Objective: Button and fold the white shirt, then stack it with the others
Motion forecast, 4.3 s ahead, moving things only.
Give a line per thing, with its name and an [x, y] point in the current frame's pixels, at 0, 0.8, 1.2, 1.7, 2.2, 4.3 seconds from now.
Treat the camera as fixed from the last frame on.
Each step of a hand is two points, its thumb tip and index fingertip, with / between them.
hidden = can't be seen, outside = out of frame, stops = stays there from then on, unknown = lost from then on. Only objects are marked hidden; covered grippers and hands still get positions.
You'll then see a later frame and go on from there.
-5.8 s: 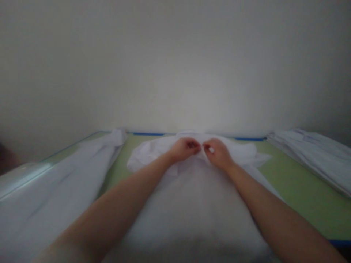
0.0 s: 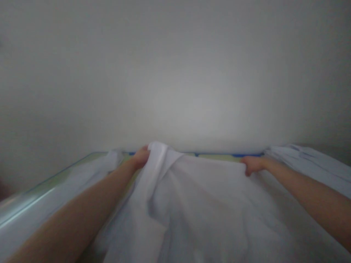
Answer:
white long-sleeved shirt: [200, 208] [201, 202] [202, 204] [206, 203] [199, 220] [204, 218]
right hand: [249, 175]/[242, 172] [257, 154]/[257, 153] [267, 147]/[269, 146] [266, 143]/[267, 143] [237, 175]/[235, 171] unknown

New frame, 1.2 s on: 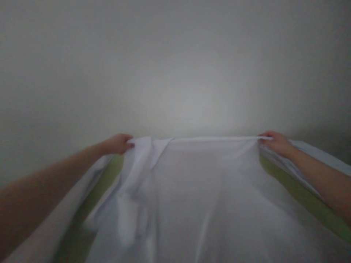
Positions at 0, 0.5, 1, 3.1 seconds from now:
white long-sleeved shirt: [195, 201] [199, 199] [191, 217] [198, 214]
left hand: [133, 147]/[131, 149] [137, 148]/[135, 149] [133, 170]/[133, 168] [130, 169]/[133, 168]
right hand: [260, 141]/[261, 140] [259, 137]/[260, 137] [229, 169]/[228, 166] unknown

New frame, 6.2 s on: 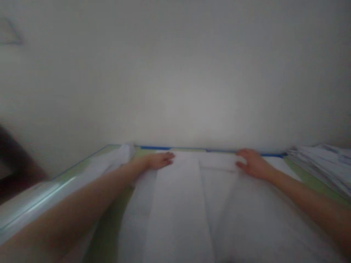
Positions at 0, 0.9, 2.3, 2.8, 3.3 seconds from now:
white long-sleeved shirt: [211, 201] [216, 213] [224, 210] [221, 199] [215, 193]
left hand: [169, 162]/[175, 155] outside [194, 178]/[202, 164] [172, 155]/[169, 156] [175, 151]/[169, 153]
right hand: [229, 168]/[225, 159] outside/[193, 232] [307, 149]/[300, 147] [293, 151]/[288, 151] [276, 161]/[279, 162]

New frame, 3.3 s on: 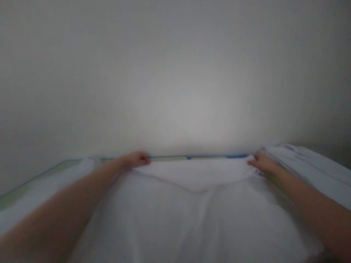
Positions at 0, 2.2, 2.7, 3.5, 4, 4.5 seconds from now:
white long-sleeved shirt: [195, 205] [199, 211] [197, 207] stops
left hand: [150, 163]/[144, 166] [189, 189]/[194, 175] [165, 174]/[165, 164] [133, 164]/[132, 166] [154, 168]/[159, 161] [181, 181]/[181, 168]
right hand: [249, 163]/[252, 164] [249, 161]/[249, 154] [234, 165]/[235, 156] [255, 159]/[254, 161] [248, 160]/[249, 158] [221, 175]/[218, 164]

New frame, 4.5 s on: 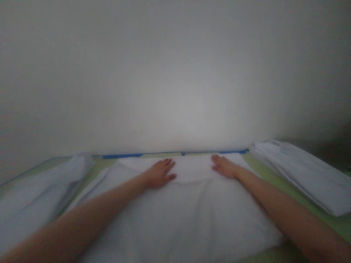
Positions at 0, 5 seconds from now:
white long-sleeved shirt: [189, 201] [192, 246]
left hand: [175, 176]/[175, 163] outside/[61, 262]
right hand: [213, 169]/[211, 159] [301, 220]/[287, 206]

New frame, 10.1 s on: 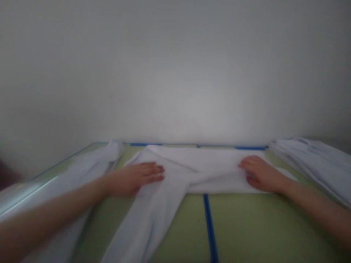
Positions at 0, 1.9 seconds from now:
white long-sleeved shirt: [192, 174] [198, 168]
right hand: [249, 178]/[238, 168] [235, 156]/[232, 155]

